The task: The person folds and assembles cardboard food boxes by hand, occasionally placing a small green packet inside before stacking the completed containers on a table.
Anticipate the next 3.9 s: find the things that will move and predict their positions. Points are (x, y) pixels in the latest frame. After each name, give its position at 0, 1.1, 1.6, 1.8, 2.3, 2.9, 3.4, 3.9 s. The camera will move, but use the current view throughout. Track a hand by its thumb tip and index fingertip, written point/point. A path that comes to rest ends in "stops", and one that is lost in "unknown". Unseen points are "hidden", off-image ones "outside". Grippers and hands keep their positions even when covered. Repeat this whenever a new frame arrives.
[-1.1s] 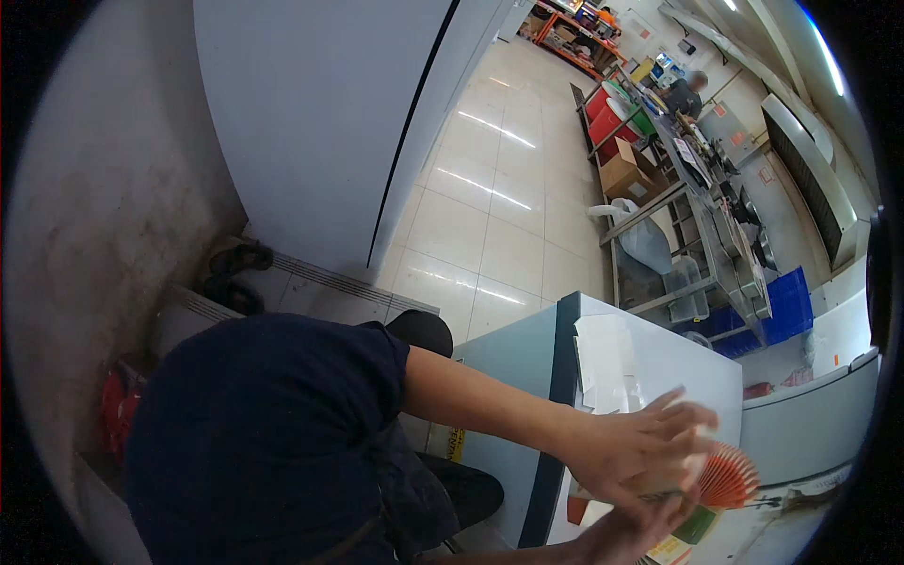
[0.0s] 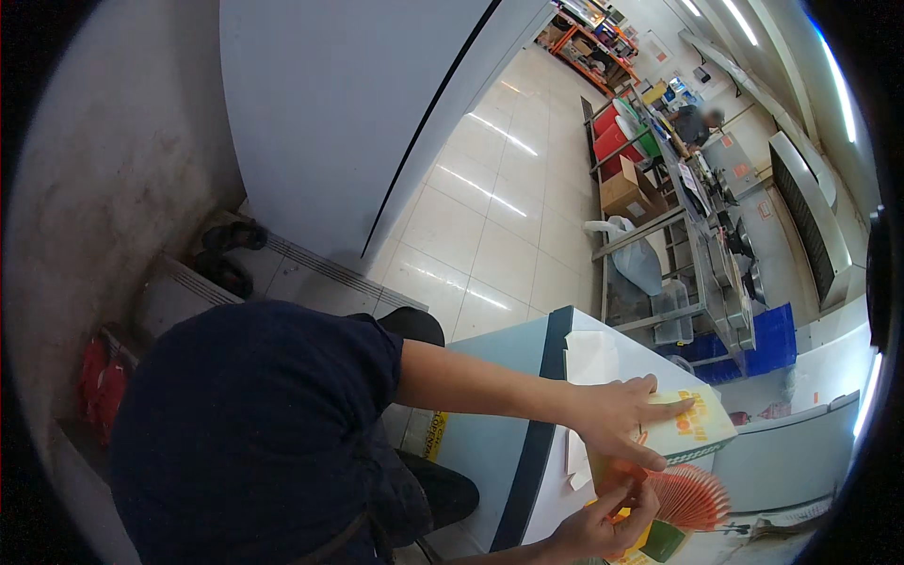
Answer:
cream cardboard food box with orange lettering: (668, 435) (667, 439) (664, 445) (669, 451) (682, 440) (680, 417) (678, 446) (671, 462)
left hand: (655, 471)/(685, 400) (656, 469)/(678, 396) (657, 474)/(675, 403) (647, 486)/(678, 407) (641, 494)/(691, 396) (658, 465)/(688, 367) (641, 486)/(696, 405) (644, 497)/(688, 433)
right hand: (640, 476)/(650, 475) (638, 483)/(646, 481) (631, 486)/(635, 485) (637, 488)/(646, 488) (641, 490)/(640, 480) (636, 488)/(645, 489) (639, 490)/(645, 487) (632, 498)/(636, 495)

